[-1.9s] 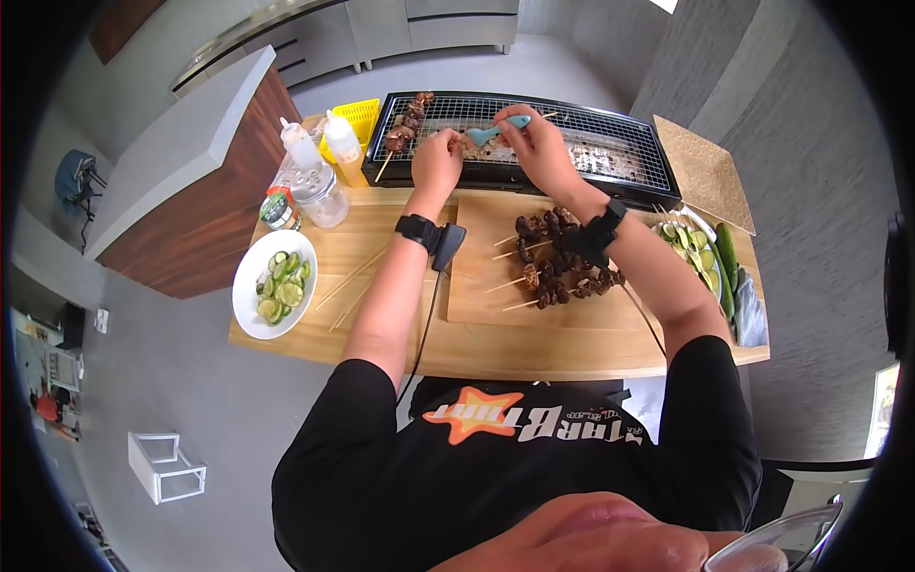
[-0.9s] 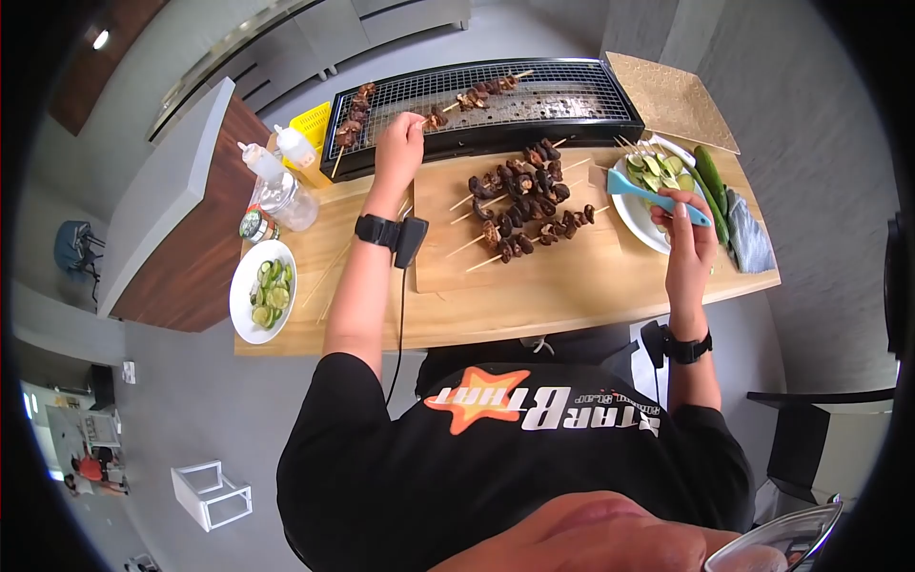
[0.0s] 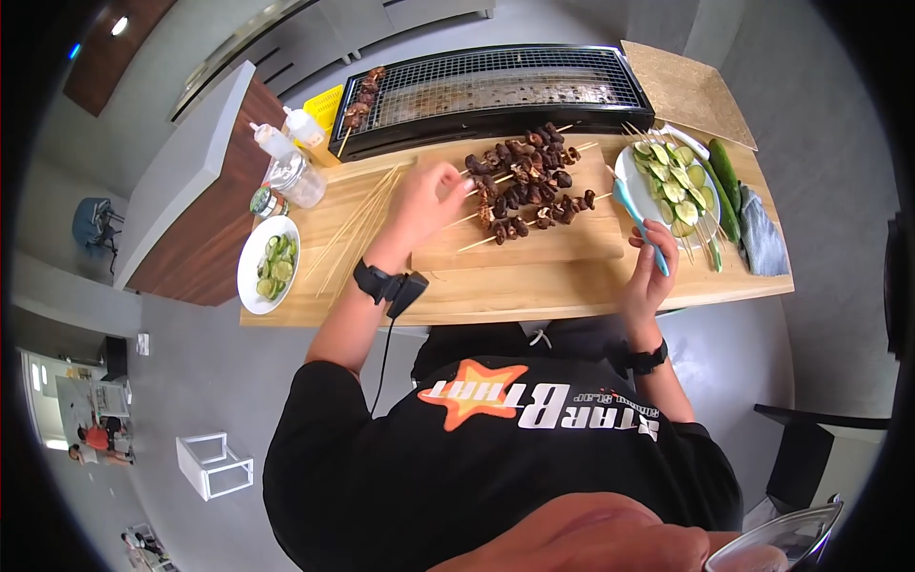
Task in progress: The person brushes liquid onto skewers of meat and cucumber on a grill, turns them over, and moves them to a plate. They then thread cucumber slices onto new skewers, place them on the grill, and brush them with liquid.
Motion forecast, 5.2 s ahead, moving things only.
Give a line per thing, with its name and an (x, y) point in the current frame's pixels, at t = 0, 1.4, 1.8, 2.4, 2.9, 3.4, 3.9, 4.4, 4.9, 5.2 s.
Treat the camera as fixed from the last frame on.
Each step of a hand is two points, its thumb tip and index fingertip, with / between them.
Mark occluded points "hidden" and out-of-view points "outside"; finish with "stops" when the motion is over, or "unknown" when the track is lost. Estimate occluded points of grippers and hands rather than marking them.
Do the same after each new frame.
light blue basting brush: (638, 222) (627, 215) (538, 78) (405, 80) (481, 37) (462, 54) (447, 62) (572, 115) (635, 243) (619, 256)
skewer of dark brown pieces: (362, 100) (450, 84) (448, 86) (440, 95) (449, 84) (444, 85) (441, 89) (452, 76) (499, 91) (516, 146)
left hand: (459, 181)/(449, 177) (403, 112)/(403, 110) (400, 113)/(402, 110) (399, 115)/(402, 111) (400, 110)/(399, 111) (399, 106)/(404, 113) (401, 108)/(403, 110) (401, 104)/(407, 104) (433, 123)/(443, 126) (449, 162)/(455, 161)
right hand: (647, 245)/(649, 230) (649, 237)/(647, 222) (564, 79)/(555, 73) (425, 66)/(425, 64) (490, 29)/(492, 26) (472, 46)/(472, 42) (459, 55)/(459, 51) (619, 125)/(604, 110) (634, 283)/(631, 273) (604, 291)/(601, 274)

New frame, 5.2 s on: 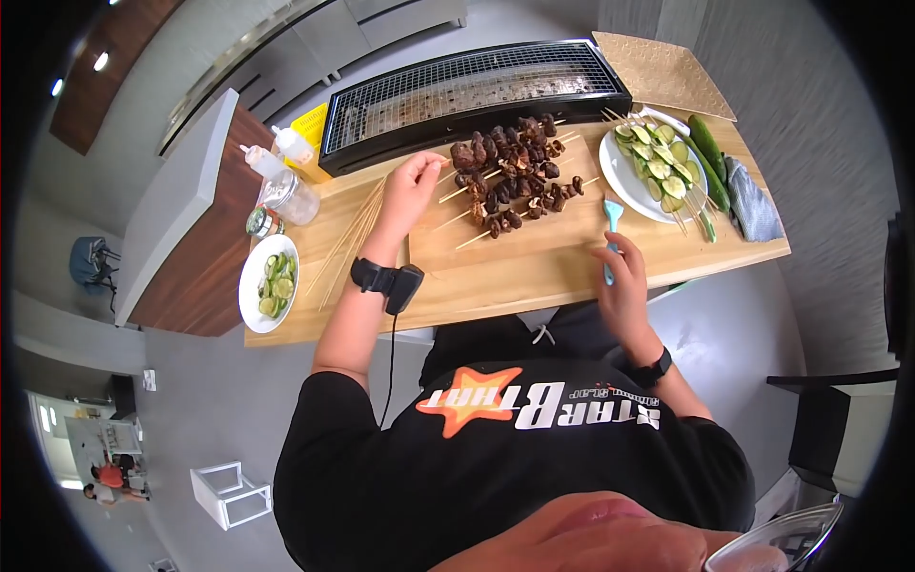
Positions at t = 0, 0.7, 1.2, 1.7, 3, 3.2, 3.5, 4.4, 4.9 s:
light blue basting brush: (612, 233) (581, 230) (579, 222) stops
skewer of dark brown pieces: (508, 160) (512, 160) (548, 126) (560, 117) (577, 122) (571, 116) (680, 64) (687, 85) (682, 83)
skewer of dark brown pieces: (500, 143) (499, 145) (506, 126) (514, 119) (528, 116) (523, 122) (642, 64) (677, 84) (674, 87)
left hand: (437, 163)/(444, 162) (463, 185)/(463, 199) (498, 208)/(510, 217) (526, 207)/(542, 206) (553, 211)/(573, 209) (558, 217)/(576, 217) (471, 218)/(482, 223) (448, 209)/(447, 209) (471, 238)/(458, 227)
right hand: (602, 272)/(597, 254) (572, 280)/(577, 246) (552, 247)/(546, 229) (535, 231)/(532, 209) (554, 227)/(538, 242) (579, 224)/(567, 246) (694, 153)/(685, 169) (725, 111)/(724, 119) (636, 229)/(627, 232)

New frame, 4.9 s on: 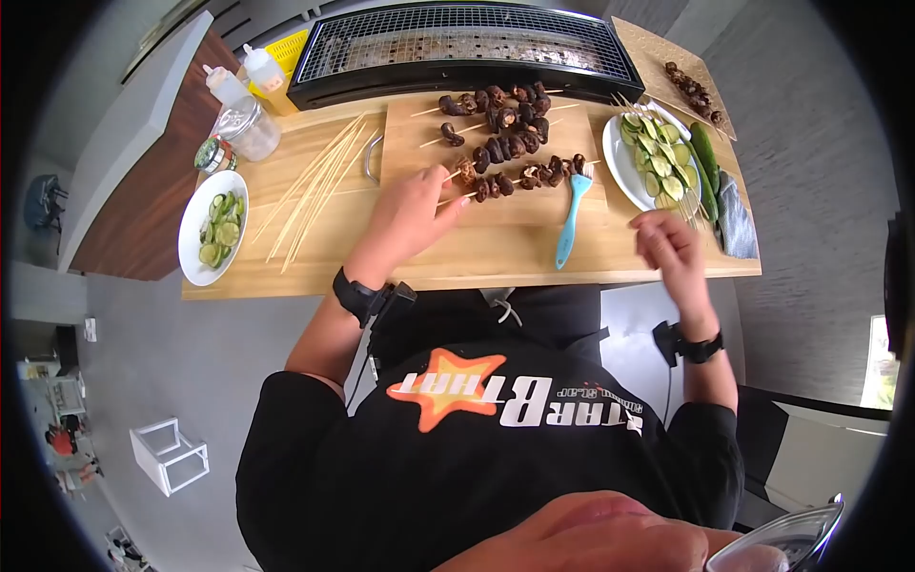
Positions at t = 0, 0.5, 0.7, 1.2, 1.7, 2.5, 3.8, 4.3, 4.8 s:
pair of skewers of dark brown pieces: (510, 164) (544, 142) (564, 113) (590, 114) (660, 79) (678, 79) (689, 92) stops
pair of skewers of dark brown pieces: (495, 112) (495, 112) (495, 112) (495, 112) (495, 112) (495, 112) (522, 138) (530, 147) (526, 150)
left hand: (456, 199)/(443, 184) (483, 198)/(488, 209) (512, 193)/(533, 191) (556, 203)/(569, 196) (518, 190)/(526, 187) (497, 179)/(504, 181) (490, 179)/(485, 182) (506, 200)/(503, 216) (503, 216)/(505, 238)
right hand: (645, 225)/(633, 226) (521, 263)/(507, 258) (513, 237)/(498, 224) (544, 224)/(540, 221) (656, 184)/(641, 197) (702, 113)/(701, 125) (517, 226)/(498, 218) (517, 207)/(502, 208) (519, 210)/(505, 214)

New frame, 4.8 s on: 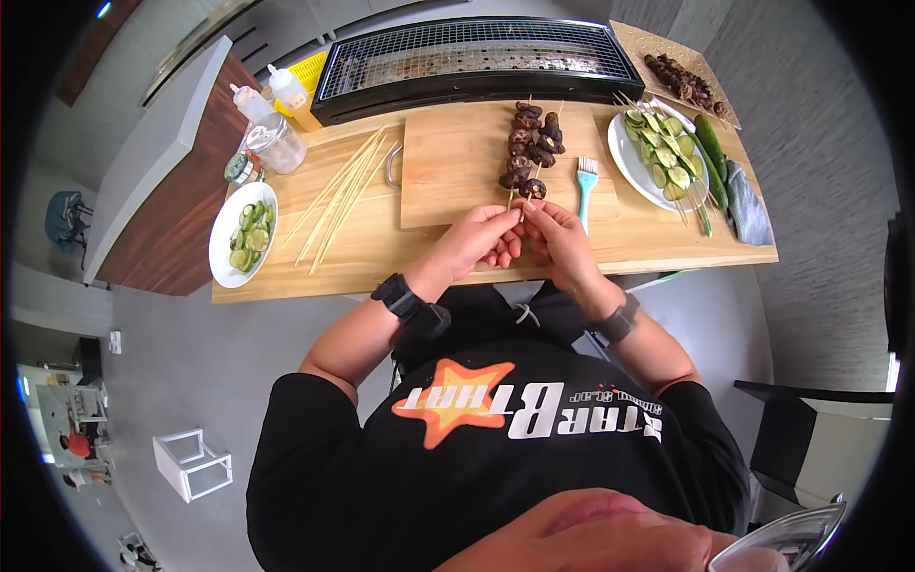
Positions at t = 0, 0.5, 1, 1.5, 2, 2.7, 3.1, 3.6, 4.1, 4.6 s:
pair of skewers of dark brown pieces: (532, 149) (534, 148) (535, 150) (534, 152) (548, 152) (672, 61) (667, 69) (676, 76) stops
cucumber slice skewer: hidden hidden hidden hidden hidden hidden hidden (669, 136) (661, 86) (488, 39)
left hand: (515, 211)/(519, 232) (523, 213)/(526, 229) (530, 228)/(527, 242) (519, 232)/(520, 256) (515, 222)/(502, 242) (492, 185)/(495, 201) (490, 179)/(495, 197) (483, 169)/(483, 198) (499, 136)/(516, 153) (496, 147)/(508, 146)
right hand: (529, 204)/(517, 209) (536, 200)/(520, 205) (537, 196)/(524, 205) (521, 215)/(510, 226) (554, 215)/(552, 230) (692, 95)/(698, 107) (686, 95)/(698, 108) (700, 179)/(702, 178) (686, 143)/(690, 150) (509, 73)/(517, 85)

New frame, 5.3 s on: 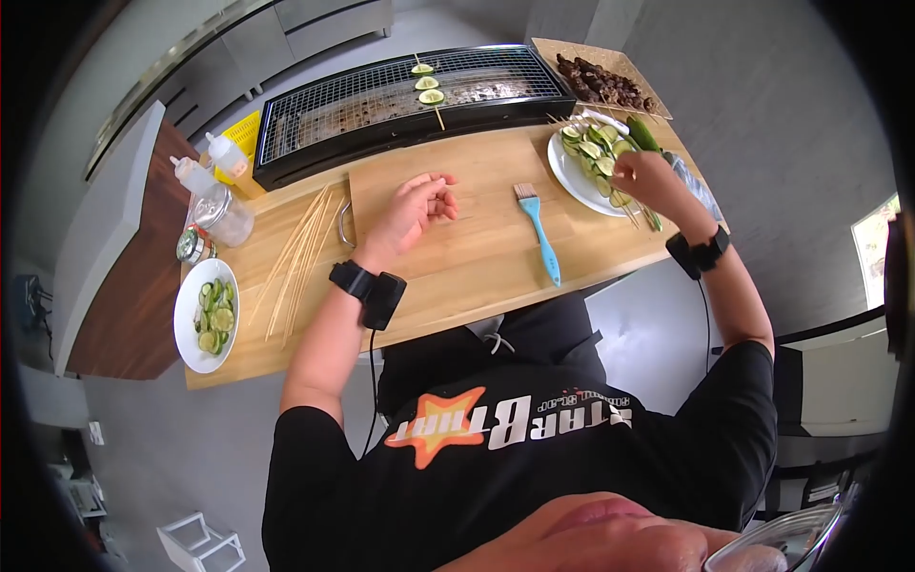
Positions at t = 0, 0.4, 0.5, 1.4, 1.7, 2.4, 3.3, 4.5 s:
cucumber slice skewer: (427, 86) (427, 86) (427, 86) (383, 92) (378, 95) (384, 94) (376, 95) (387, 86)
cucumber slice skewer: hidden (613, 168) (615, 169) (430, 83) (421, 90) stops
cucumber slice skewer: hidden hidden hidden hidden hidden (603, 174) (500, 97) (453, 79)
left hand: (439, 181)/(451, 183) (444, 132)/(452, 137) (448, 124)/(457, 128) (391, 132)/(405, 130) (394, 132)/(407, 132) (411, 132)/(426, 127) (397, 132)/(415, 135) (390, 133)/(413, 139)
right hand: (615, 180)/(622, 174) (641, 203)/(645, 205) (642, 199)/(645, 206) (442, 117)/(449, 133) (427, 124)/(433, 138) (622, 209)/(629, 203) (528, 142)/(525, 147) (623, 200)/(628, 192)

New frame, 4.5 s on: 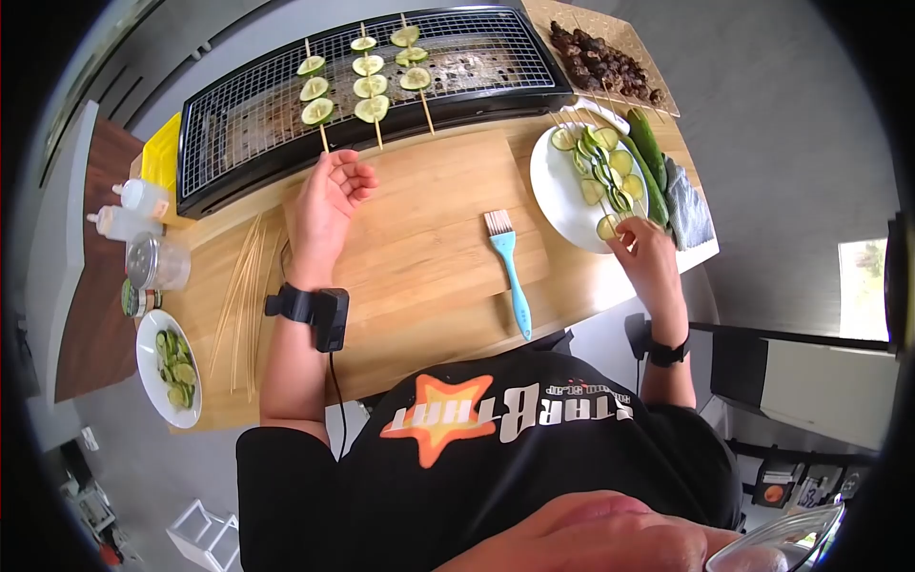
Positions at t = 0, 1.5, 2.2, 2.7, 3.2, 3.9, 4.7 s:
cucumber slice skewer: (315, 90) (298, 104) (299, 102) (299, 102) (299, 102) (301, 100) (211, 138)
cucumber slice skewer: (593, 186) (445, 55) (436, 60) (439, 61) stops
right hand: (615, 242)/(623, 232) (474, 89)/(468, 91) (461, 90)/(473, 105) (466, 88)/(467, 113) (454, 107)/(462, 78) (447, 174)/(473, 165) (510, 322)/(533, 317)

